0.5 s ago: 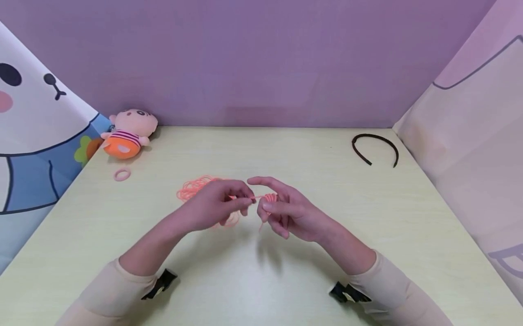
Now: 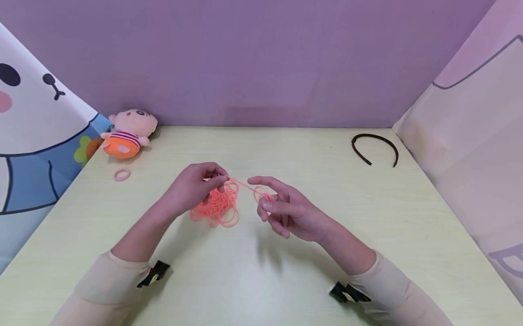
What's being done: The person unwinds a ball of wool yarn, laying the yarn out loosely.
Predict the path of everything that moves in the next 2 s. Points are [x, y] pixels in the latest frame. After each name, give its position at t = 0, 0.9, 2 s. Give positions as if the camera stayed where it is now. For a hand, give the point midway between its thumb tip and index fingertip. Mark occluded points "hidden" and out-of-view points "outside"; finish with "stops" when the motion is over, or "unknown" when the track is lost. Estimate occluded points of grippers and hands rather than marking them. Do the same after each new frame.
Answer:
left hand: [226, 181] [212, 174] [222, 183]
right hand: [254, 195] [255, 194] [264, 181]

